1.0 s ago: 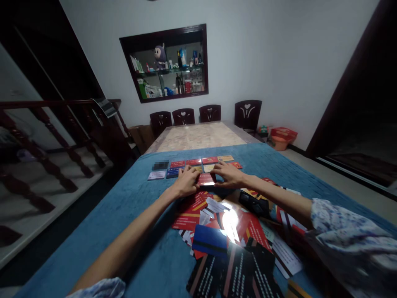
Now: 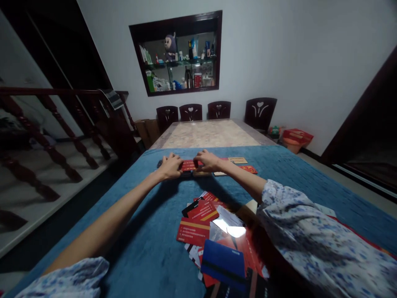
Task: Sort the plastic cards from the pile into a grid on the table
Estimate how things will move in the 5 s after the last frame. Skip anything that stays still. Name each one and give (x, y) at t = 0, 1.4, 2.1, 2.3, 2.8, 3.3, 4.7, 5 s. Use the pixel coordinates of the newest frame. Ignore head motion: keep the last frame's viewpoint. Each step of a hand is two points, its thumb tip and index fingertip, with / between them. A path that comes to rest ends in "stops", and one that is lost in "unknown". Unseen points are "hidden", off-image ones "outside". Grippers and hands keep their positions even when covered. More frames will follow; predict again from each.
left hand: (181, 172)/(184, 167) (176, 168)/(178, 167) (176, 164)/(182, 161) (178, 163)/(183, 159) (190, 168)/(197, 167) (218, 182)/(227, 182) (274, 202)/(270, 202) (274, 203)/(269, 202)
right hand: (196, 172)/(196, 166) (191, 166)/(190, 164) (191, 167)/(190, 164) (191, 165)/(189, 161) (205, 166)/(204, 167) (233, 179)/(231, 180) (289, 199)/(278, 190) (288, 200)/(278, 193)

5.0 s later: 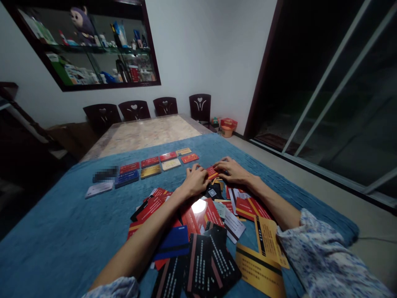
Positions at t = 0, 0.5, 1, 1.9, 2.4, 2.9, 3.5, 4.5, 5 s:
red plastic card with white text: (212, 173) (211, 174) (208, 171) (205, 170) (204, 170) (205, 170) (204, 171) (186, 167) (166, 167)
left hand: (210, 180)/(207, 181) (208, 182)/(206, 185) (199, 173)/(204, 175) (194, 173)/(200, 168) (194, 176)/(200, 168) (196, 177)/(200, 168) (197, 177)/(198, 169) (178, 175)/(178, 170) (159, 177)/(160, 171)
right hand: (218, 175)/(213, 172) (217, 175)/(211, 173) (214, 169)/(210, 170) (214, 170)/(206, 164) (214, 171)/(205, 163) (212, 173)/(206, 163) (211, 177)/(206, 165) (192, 172)/(188, 164) (174, 172)/(171, 165)

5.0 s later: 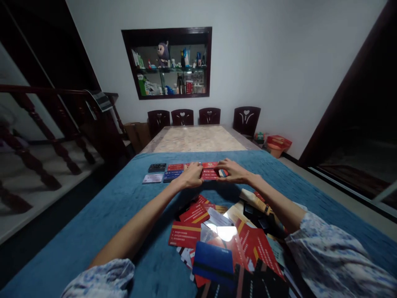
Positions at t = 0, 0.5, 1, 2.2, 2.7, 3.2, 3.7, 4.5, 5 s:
red plastic card with white text: (210, 173) (192, 167) (181, 163) (175, 166) stops
left hand: (202, 181)/(203, 175) (185, 173)/(186, 170) (177, 169)/(175, 166) (169, 172)/(172, 170) (169, 172)/(174, 168) (172, 166)/(176, 164) (185, 170)/(188, 172) (213, 182)/(219, 185) (239, 189)/(243, 191)
right hand: (217, 181)/(213, 173) (199, 173)/(199, 169) (188, 169)/(189, 164) (183, 170)/(183, 168) (182, 171)/(183, 168) (185, 167)/(184, 162) (201, 166)/(201, 168) (233, 181)/(230, 183) (265, 191)/(262, 193)

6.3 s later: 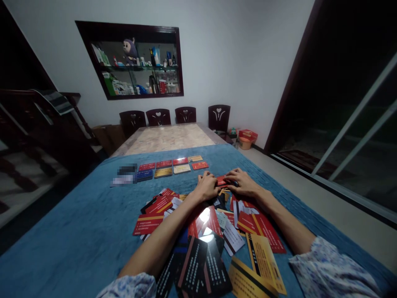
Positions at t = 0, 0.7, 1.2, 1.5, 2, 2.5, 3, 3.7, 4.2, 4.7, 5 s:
red plastic card with white text: (221, 180) (219, 180) (218, 179) (218, 178) (217, 178) (217, 178) (217, 178) (213, 178) (201, 182) (187, 181) (177, 181)
left hand: (220, 188)/(218, 189) (214, 180)/(215, 183) (210, 180)/(215, 175) (209, 181)/(213, 176) (208, 183)/(213, 176) (207, 182)/(212, 174) (208, 184)/(211, 175) (203, 185)/(206, 175) (192, 189)/(194, 184) (176, 189)/(181, 182) (165, 188)/(171, 181)
right hand: (227, 186)/(223, 183) (226, 179)/(223, 179) (227, 180)/(221, 173) (227, 182)/(220, 174) (228, 182)/(220, 172) (225, 184)/(219, 172) (224, 183)/(219, 171) (219, 184)/(215, 173) (208, 188)/(204, 178) (195, 187)/(193, 180) (185, 185)/(184, 180)

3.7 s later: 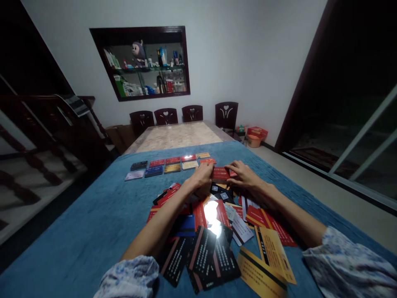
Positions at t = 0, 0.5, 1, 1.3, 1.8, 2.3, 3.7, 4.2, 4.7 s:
red plastic card with white text: (221, 174) (208, 177) (193, 176) (183, 175) (168, 169) (157, 162) stops
left hand: (211, 180)/(214, 170) (200, 183)/(202, 179) (185, 184)/(190, 177) (175, 183)/(180, 176) (161, 178)/(167, 172) (152, 168)/(156, 165) (150, 170)/(156, 168) stops
right hand: (227, 179)/(223, 168) (216, 184)/(212, 173) (203, 182)/(201, 175) (194, 180)/(192, 175) (179, 175)/(178, 171) (167, 167)/(167, 163) stops

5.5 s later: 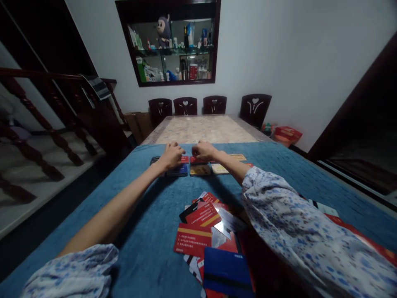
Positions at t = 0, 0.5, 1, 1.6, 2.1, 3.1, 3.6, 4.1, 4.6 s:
left hand: (181, 158)/(185, 156) (197, 163)/(198, 166) (221, 171)/(224, 173) (255, 183)/(259, 185) (276, 198)/(276, 198) (277, 199)/(272, 200) (274, 189)/(274, 193) (267, 186)/(275, 184) (265, 192)/(274, 182)
right hand: (197, 156)/(193, 156) (215, 162)/(211, 163) (240, 171)/(234, 170) (280, 184)/(272, 184) (290, 192)/(284, 191) (292, 199)/(280, 192) (295, 191)/(285, 189) (296, 189)/(283, 183) (293, 195)/(282, 181)

